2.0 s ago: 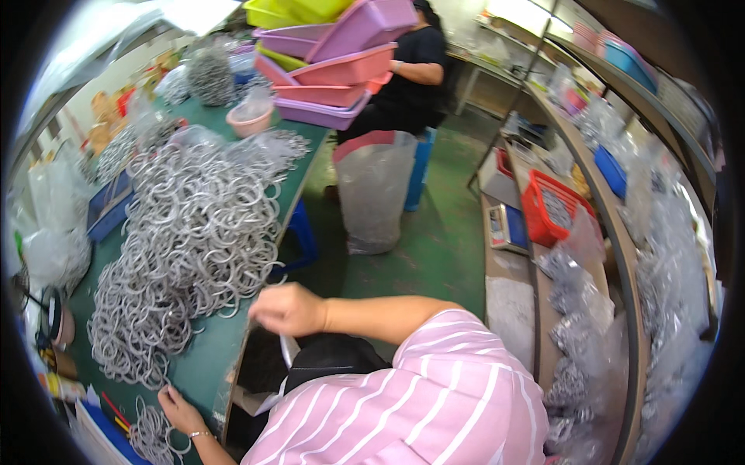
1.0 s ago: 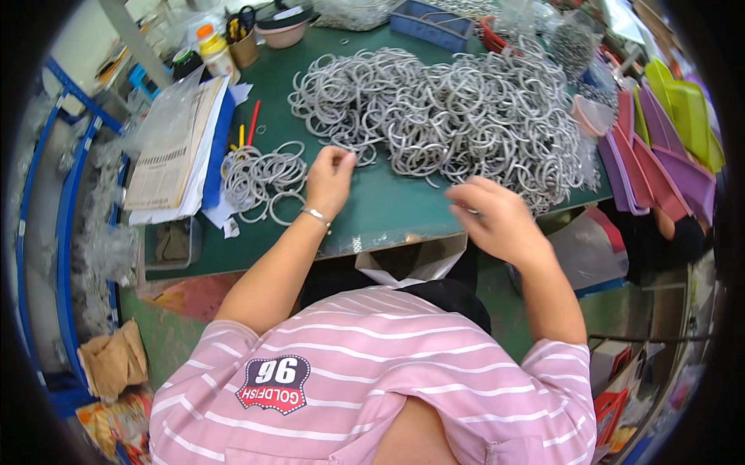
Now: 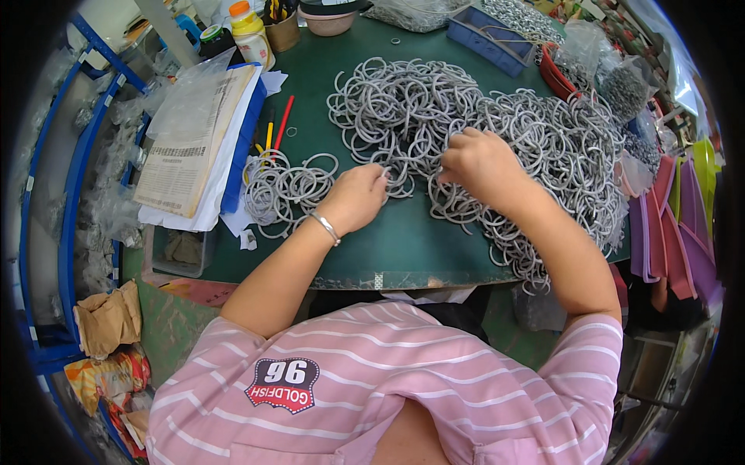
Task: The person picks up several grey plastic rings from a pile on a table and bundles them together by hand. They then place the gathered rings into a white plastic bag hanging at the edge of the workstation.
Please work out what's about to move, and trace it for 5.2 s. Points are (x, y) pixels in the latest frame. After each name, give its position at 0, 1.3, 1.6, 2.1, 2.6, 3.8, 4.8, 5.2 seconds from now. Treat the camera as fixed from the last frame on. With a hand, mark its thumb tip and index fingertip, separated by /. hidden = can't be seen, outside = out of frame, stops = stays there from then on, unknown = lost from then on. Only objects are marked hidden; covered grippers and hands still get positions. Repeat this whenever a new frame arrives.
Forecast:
bunch of grey plastic rings: (393, 180) (374, 196) (414, 236) (401, 206) (388, 178) (376, 235) (366, 141) (376, 171)
left hand: (385, 177)/(383, 178) (355, 178)/(368, 187) (415, 237)/(413, 245) (387, 187)/(369, 171) (387, 186)/(388, 176) (367, 215)/(367, 209) (363, 135)/(367, 132) (374, 161)/(378, 158)
right hand: (449, 171)/(455, 165) (405, 115)/(410, 121) (454, 96)/(441, 95) (414, 211)/(410, 204) (429, 164)/(422, 161) (435, 137)/(424, 125) (423, 218)/(430, 216) (431, 221)/(427, 213)

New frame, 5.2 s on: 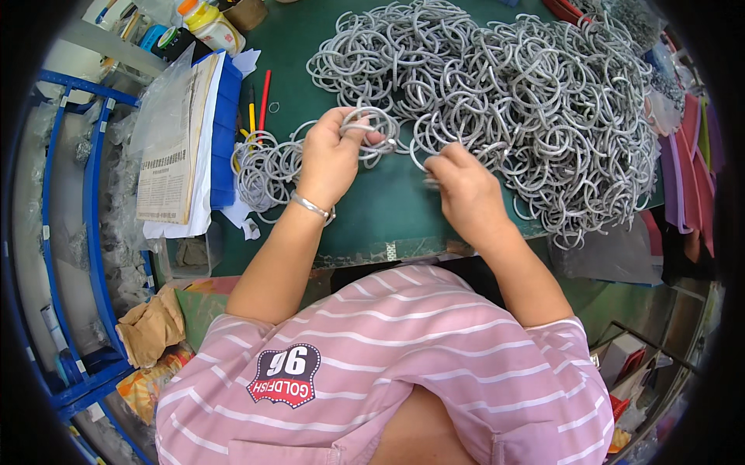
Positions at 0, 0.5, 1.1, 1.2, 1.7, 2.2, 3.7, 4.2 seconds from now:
bunch of grey plastic rings: (369, 133) (338, 126) (384, 177) (387, 179) (383, 183) (396, 184) (379, 151) (414, 223)
bunch of grey plastic rings: (428, 153) (416, 160) (458, 180) (450, 191) (442, 211) (433, 209) (437, 200) (459, 224)
left hand: (364, 122)/(369, 117) (337, 113)/(334, 105) (373, 160)/(384, 146) (376, 163)/(388, 148) (379, 175)/(376, 166) (384, 170)/(390, 155) (370, 146)/(363, 136) (398, 213)/(408, 190)
right hand: (441, 179)/(435, 171) (434, 183)/(430, 175) (471, 182)/(464, 167) (465, 198)/(460, 189) (452, 196)/(442, 184) (440, 186)/(432, 169) (450, 193)/(445, 175) (474, 204)/(470, 196)

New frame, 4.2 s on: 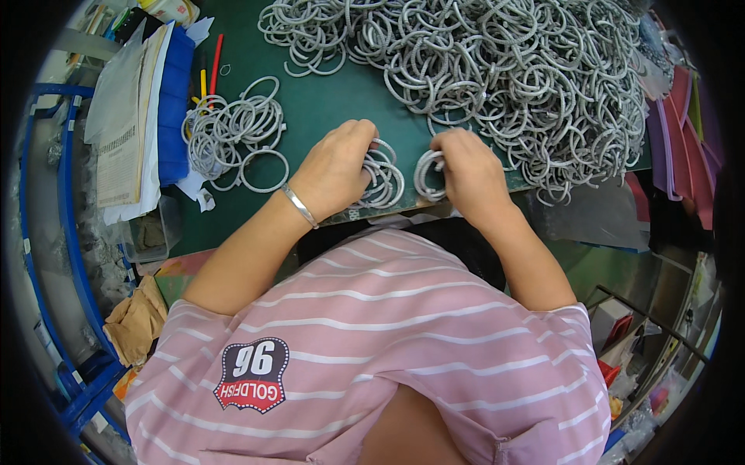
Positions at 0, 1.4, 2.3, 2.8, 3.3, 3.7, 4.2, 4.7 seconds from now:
bunch of grey plastic rings: hidden hidden (446, 137) (498, 142) (435, 173) (453, 151) (435, 160) (420, 159)
left hand: (360, 167)/(370, 140) (405, 186)/(412, 193) outside outside (326, 30)/(313, 37) (356, 12)/(348, 18) (358, 9)/(329, 11) outside
right hand: (446, 152)/(440, 143) (450, 213)/(446, 207) (441, 171)/(460, 165) (497, 124)/(494, 115) (449, 172)/(454, 164) (463, 156)/(457, 149) (442, 166)/(439, 160) (426, 147)/(422, 140)

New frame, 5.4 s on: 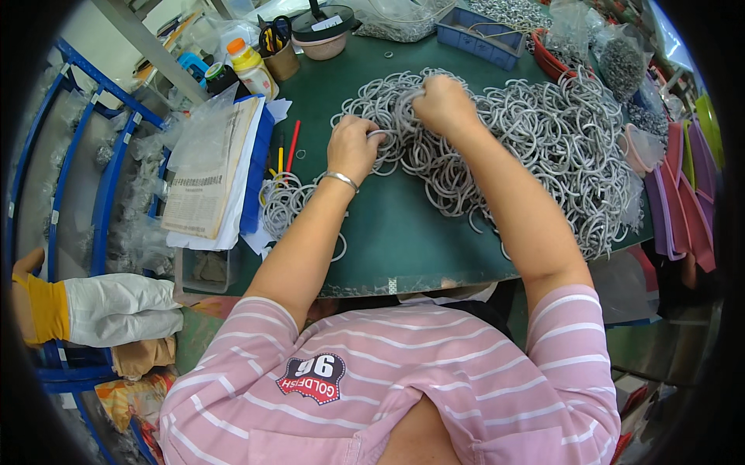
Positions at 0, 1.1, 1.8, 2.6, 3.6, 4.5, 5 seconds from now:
bunch of grey plastic rings: hidden hidden hidden (435, 204) (451, 227) (453, 195) (450, 199)
bunch of grey plastic rings: hidden hidden hidden hidden hidden (519, 114) (540, 125)
left hand: (382, 136)/(374, 128) (383, 144)/(386, 138) (346, 134)/(344, 138) (445, 211)/(450, 178) (442, 221)/(449, 215) (440, 183)/(455, 172) (439, 193)/(452, 182)
right hand: (424, 101)/(426, 97) (410, 138)/(412, 135) (413, 141)/(414, 140) (446, 199)/(437, 182) (579, 49)/(575, 56) (535, 115)/(535, 110) (558, 127)/(559, 121)

